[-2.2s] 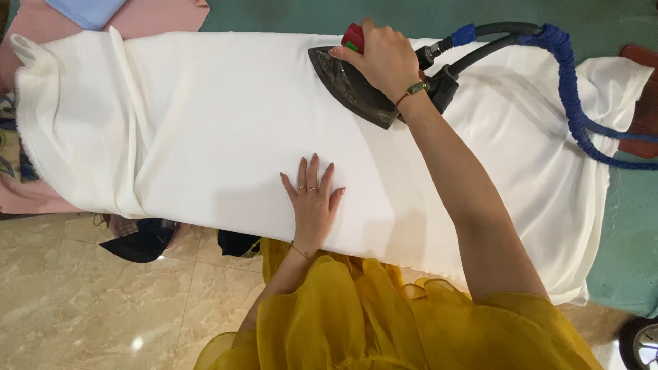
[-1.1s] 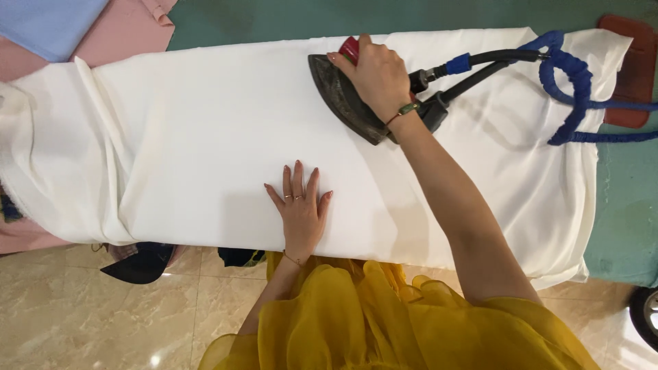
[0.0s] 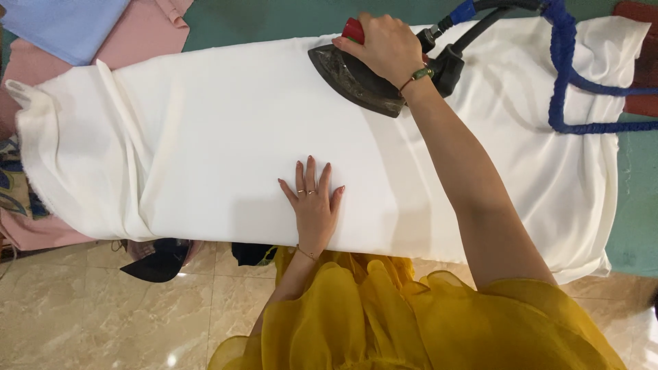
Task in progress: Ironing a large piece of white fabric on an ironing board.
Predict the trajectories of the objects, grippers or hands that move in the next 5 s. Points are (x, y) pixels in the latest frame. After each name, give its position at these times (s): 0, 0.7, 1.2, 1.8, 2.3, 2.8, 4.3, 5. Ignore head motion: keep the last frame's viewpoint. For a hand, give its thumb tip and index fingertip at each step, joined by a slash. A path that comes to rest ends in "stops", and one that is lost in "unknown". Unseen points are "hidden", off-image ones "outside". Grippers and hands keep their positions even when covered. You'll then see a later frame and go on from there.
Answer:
black steam iron with red handle and blue hose: (378, 74) (403, 159) (473, 152) (479, 81) (481, 106) (482, 74) (511, 79) (474, 94)
left hand: (342, 189)/(327, 167) (347, 191)/(332, 170) (354, 201)/(343, 180) (423, 225)/(418, 203) (423, 225)/(418, 203) (421, 223)/(416, 205) (411, 209)/(411, 201) (416, 211)/(415, 200)
right hand: (334, 42)/(363, 32) (361, 151)/(393, 132) (433, 147)/(458, 132) (439, 62)/(463, 39) (438, 97)/(463, 79) (442, 54)/(466, 32) (474, 65)/(500, 47) (430, 89)/(455, 65)

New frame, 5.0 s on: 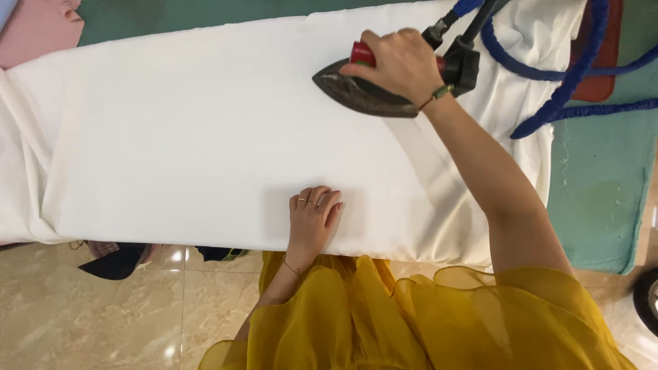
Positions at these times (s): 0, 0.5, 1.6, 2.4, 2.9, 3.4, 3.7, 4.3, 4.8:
black steam iron with red handle and blue hose: (391, 80) (393, 41) (436, 174) (413, 149) (398, 133) (343, 65) (320, 85) (305, 71) (353, 153)
left hand: (340, 205)/(338, 194) (331, 206)/(329, 196) (399, 207)/(402, 154) (326, 195)/(315, 170) (263, 191)/(246, 177) (263, 189)/(241, 175) (258, 189)/(244, 176) (254, 187)/(244, 177) (253, 187)/(245, 178)
right hand: (343, 76)/(371, 48) (347, 28)/(374, 17) (383, 185)/(407, 159) unknown

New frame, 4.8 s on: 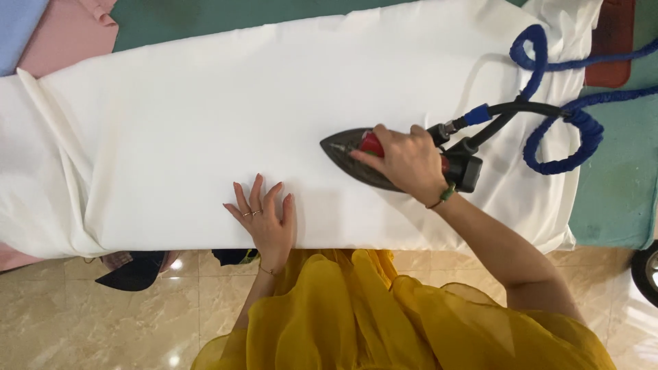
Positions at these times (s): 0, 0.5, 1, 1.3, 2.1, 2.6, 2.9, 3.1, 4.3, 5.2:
black steam iron with red handle and blue hose: (397, 160) (431, 61) (404, 180) (436, 192) (463, 57) (447, 137) (448, 151) (442, 96) (406, 88) (425, 156)
left hand: (290, 197)/(282, 188) (287, 197)/(282, 191) (287, 195)/(283, 189) (285, 190)/(283, 183) (296, 183)/(286, 176) (366, 200)/(346, 183) (364, 201)/(345, 185) (363, 201)/(345, 187) (365, 199)/(352, 186) (344, 210)/(342, 202)
right hand: (352, 157)/(383, 143) (396, 33)/(421, 19) (361, 186)/(386, 166) (394, 210)/(421, 187) (423, 40)/(450, 22) (406, 161)/(425, 131) (406, 177)/(426, 149) (397, 107)/(420, 79) (358, 91)/(386, 65) (389, 186)/(398, 151)

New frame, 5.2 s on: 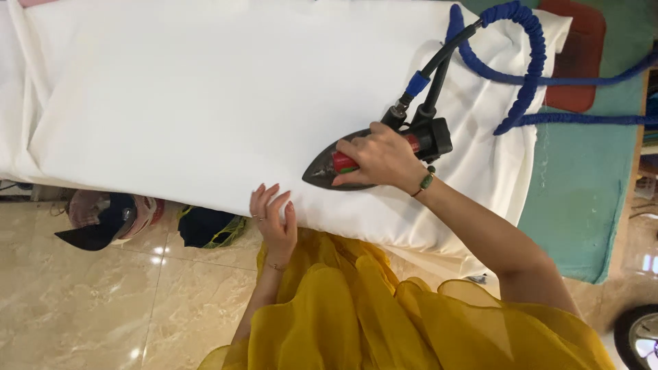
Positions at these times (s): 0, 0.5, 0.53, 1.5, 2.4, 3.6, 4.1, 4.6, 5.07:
black steam iron with red handle and blue hose: (376, 158) (478, 229) (494, 233) outside (581, 150) stops
large white fabric: (267, 107) (267, 107) (267, 107) (267, 107) (274, 124) hidden (272, 79) (263, 74) (263, 74)
left hand: (290, 204)/(289, 196) (297, 198)/(288, 186) (297, 198)/(288, 185) (295, 202)/(288, 188) (91, 172)/(33, 157) unknown
right hand: (334, 183)/(348, 149) (407, 226)/(409, 203) (417, 228)/(420, 205) (598, 195)/(632, 200) (492, 200)/(526, 197) unknown

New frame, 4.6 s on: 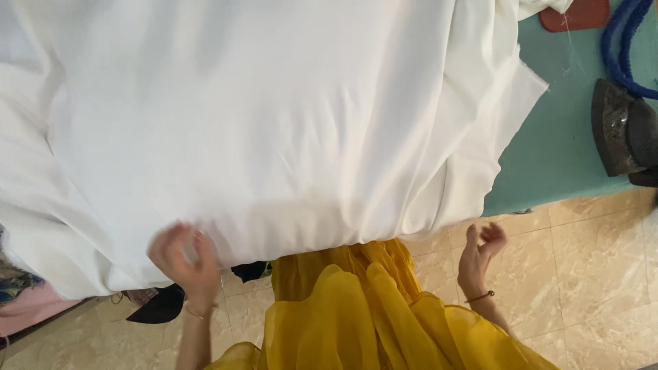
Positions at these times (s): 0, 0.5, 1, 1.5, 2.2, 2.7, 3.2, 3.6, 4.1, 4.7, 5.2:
large white fabric: (267, 128) (267, 128) (274, 155) (295, 173) (285, 167) (279, 91) (274, 24) (266, 128) (280, 152) (289, 157) (275, 146)
left hand: (198, 231)/(188, 225) (294, 260)/(293, 252) (299, 255)/(322, 233) (254, 313)/(263, 272) outside/(108, 329) unknown
right hand: (467, 228)/(488, 220) (398, 225)/(393, 216) (430, 241)/(407, 229) (456, 242)/(432, 223) (498, 203)/(473, 184) unknown

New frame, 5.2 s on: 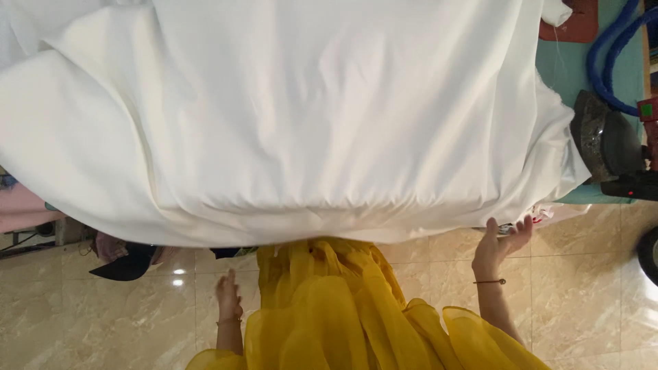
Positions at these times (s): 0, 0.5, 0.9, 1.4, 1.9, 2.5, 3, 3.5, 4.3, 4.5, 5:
black steam iron with red handle and blue hose: (617, 142) (617, 142) (617, 142) (599, 171) (597, 177) (198, 168) (79, 106) (24, 114) (23, 122) (62, 170) (63, 107)
left hand: (229, 268)/(226, 270) (243, 139)/(233, 128) (203, 131)/(181, 118) (259, 145)/(237, 120) (267, 144)/(243, 118) (214, 150)/(199, 131) (193, 170)/(175, 153) (184, 165)/(168, 147) (167, 167)/(159, 148) (163, 168)/(156, 149) (161, 168)/(150, 151)
right hand: (489, 221)/(523, 218) (349, 124)/(355, 99) (488, 113)/(509, 93) (603, 159)/(642, 137) (606, 162)/(634, 161) (310, 164)/(311, 143) (235, 119)/(270, 104) (222, 114)/(260, 99) (209, 93)/(252, 89) (218, 158)/(257, 142) (220, 111)/(261, 87)

